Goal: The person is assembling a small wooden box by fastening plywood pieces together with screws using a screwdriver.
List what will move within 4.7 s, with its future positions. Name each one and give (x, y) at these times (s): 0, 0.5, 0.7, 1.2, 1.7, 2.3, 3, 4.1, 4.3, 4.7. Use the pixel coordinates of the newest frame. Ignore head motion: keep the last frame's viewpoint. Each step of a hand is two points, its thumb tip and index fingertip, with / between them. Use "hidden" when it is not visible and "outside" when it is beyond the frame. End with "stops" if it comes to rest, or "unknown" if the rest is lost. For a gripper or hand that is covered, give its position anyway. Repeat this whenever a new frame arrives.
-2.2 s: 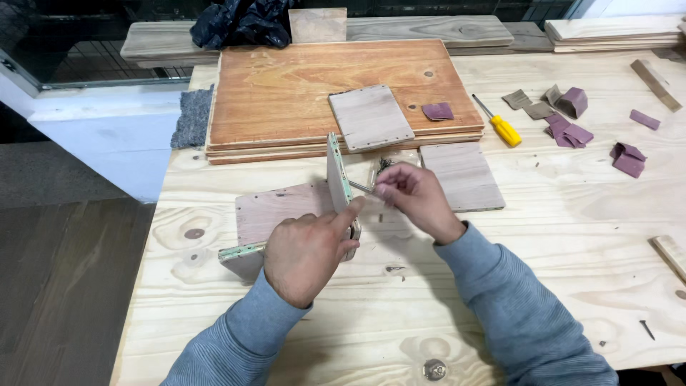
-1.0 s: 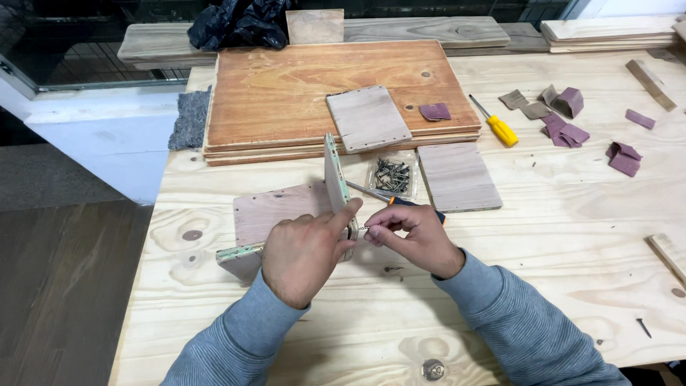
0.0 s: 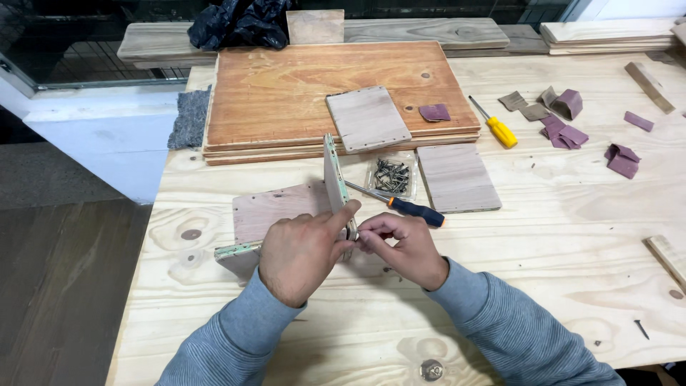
navy and orange screwdriver: (393, 203) (393, 203) (393, 203) (393, 203) (393, 203) (393, 203) (465, 211) (460, 211) (463, 210) (458, 217)
right hand: (362, 235)/(358, 232) (359, 231)/(362, 234) (360, 223)/(370, 251) (365, 221)/(369, 251) (366, 222)/(365, 254) (414, 222)/(419, 196) (507, 198)/(515, 191) (512, 200)/(508, 190) (509, 204)/(511, 188) (511, 200)/(500, 194)

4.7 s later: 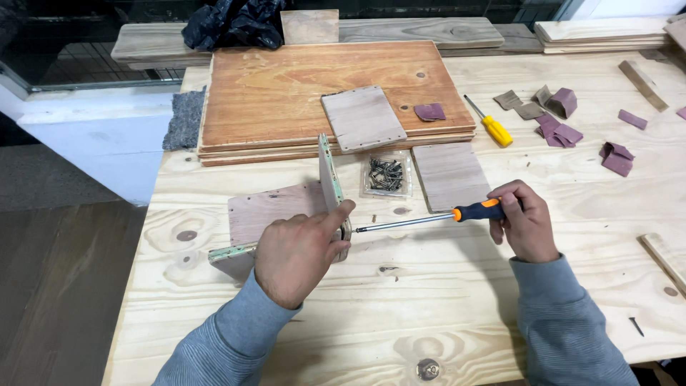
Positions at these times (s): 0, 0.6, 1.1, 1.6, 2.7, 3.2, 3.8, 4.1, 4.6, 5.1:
right hand: (504, 198)/(494, 192) (510, 205)/(508, 197) (507, 201)/(507, 187) (511, 204)/(505, 192) (503, 202)/(501, 190) (500, 207)/(501, 193) (499, 200)/(491, 189) (504, 199)/(490, 194) (507, 206)/(502, 188) (509, 203)/(496, 193)

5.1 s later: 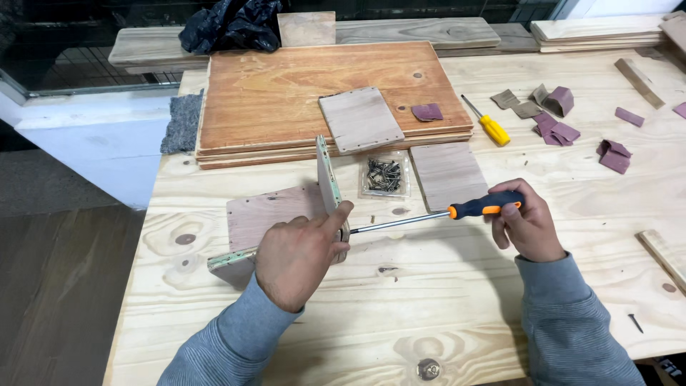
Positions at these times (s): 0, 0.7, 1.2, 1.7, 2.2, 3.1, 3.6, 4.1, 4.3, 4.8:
partly assembled plywood box: (285, 219) (290, 217) (290, 218) (288, 223) (287, 224) (260, 207) (233, 203) stops
navy and orange screwdriver: (448, 212) (448, 216) (485, 201) (414, 226) (396, 221) stops
left hand: (344, 247)/(346, 207) (343, 247)/(347, 207) (345, 252)/(348, 203) (261, 269)/(216, 210) (248, 286)/(241, 245) (251, 287)/(208, 276) (258, 253)/(216, 231) (258, 253)/(227, 241) stops
right hand: (508, 204)/(494, 193) (502, 198)/(487, 203) (541, 193)/(531, 196) (455, 233)/(462, 221) (340, 278)/(345, 225) (345, 205)/(344, 183) (306, 162)/(299, 161) (307, 160)/(296, 151) (304, 163)/(297, 163) (321, 188)/(314, 164)

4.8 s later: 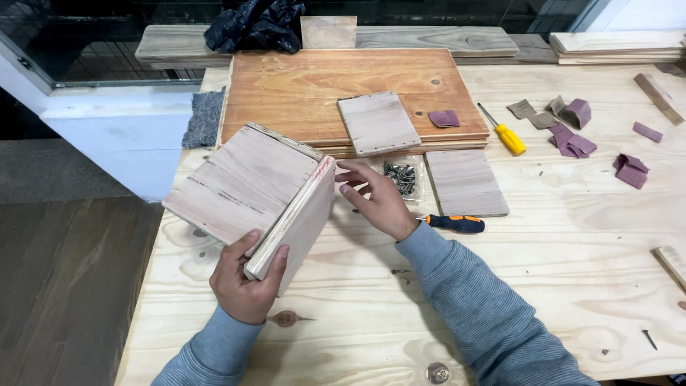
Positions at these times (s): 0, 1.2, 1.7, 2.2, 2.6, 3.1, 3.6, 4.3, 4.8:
partly assembled plywood box: (258, 199) (259, 199) (257, 199) (258, 199) (263, 198) (262, 198) (271, 197) stops
small dark screw: hidden hidden hidden hidden hidden hidden (393, 171) (375, 168) (368, 168)
right hand: (344, 186)/(337, 163) (404, 180)/(394, 181) (394, 183)/(394, 184) (391, 178)/(390, 170) (370, 175)/(362, 162) (395, 187)/(389, 185) (403, 176)/(391, 173) (377, 175)/(380, 177) (373, 171)/(369, 167)

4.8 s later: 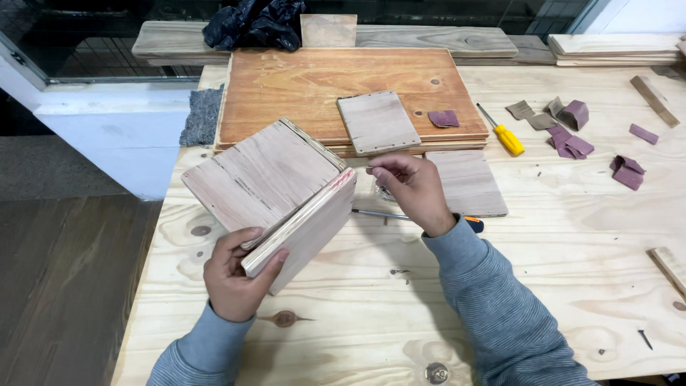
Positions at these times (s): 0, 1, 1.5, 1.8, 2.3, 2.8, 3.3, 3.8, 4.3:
small dark screw: (368, 168) (355, 191) (350, 192) (348, 194) (349, 194) (349, 196) (350, 195) (349, 190) hidden
left hand: (282, 255)/(254, 233) (241, 250)/(218, 217) (229, 245)/(209, 208) (226, 242)/(208, 204) (224, 241)/(208, 201) (225, 241)/(208, 200) (226, 239)/(209, 199) (231, 238)/(212, 200) (248, 246)/(224, 214)
right hand: (373, 171)/(369, 167) (365, 193)/(357, 190) (355, 196)/(350, 189) (352, 189)/(349, 208) (360, 182)/(355, 214) (354, 193)/(351, 197) (359, 182)/(352, 197) (353, 186)/(352, 189) (386, 188)/(384, 184)

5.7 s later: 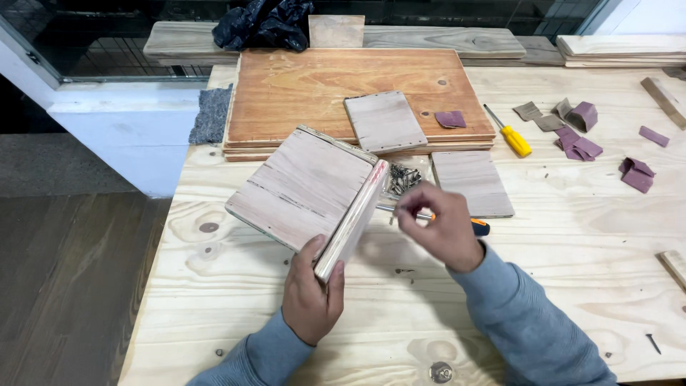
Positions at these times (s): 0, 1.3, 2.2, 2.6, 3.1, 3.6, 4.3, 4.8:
partly assembled plywood box: (311, 197) (305, 196) (306, 194) (293, 194) (279, 175) (287, 167) stops
navy and orange screwdriver: (431, 218) (431, 218) (431, 218) (431, 218) (432, 219) (453, 212) (460, 220) (456, 216)
long dark screw: (393, 218) (357, 245) (356, 240) (345, 232) (340, 211) (346, 200) stops
left hand: (337, 267)/(317, 240) (341, 259)/(316, 236) (341, 256)/(317, 232) (336, 249)/(310, 230) (326, 227)/(303, 211) (331, 217)/(311, 203) stops
right hand: (396, 208)/(398, 207) (362, 250)/(369, 245) (356, 252)/(373, 244) (355, 230)/(372, 258) (448, 232)/(457, 215) (487, 230)/(488, 212) (496, 230)/(499, 218) (509, 215)/(504, 199)

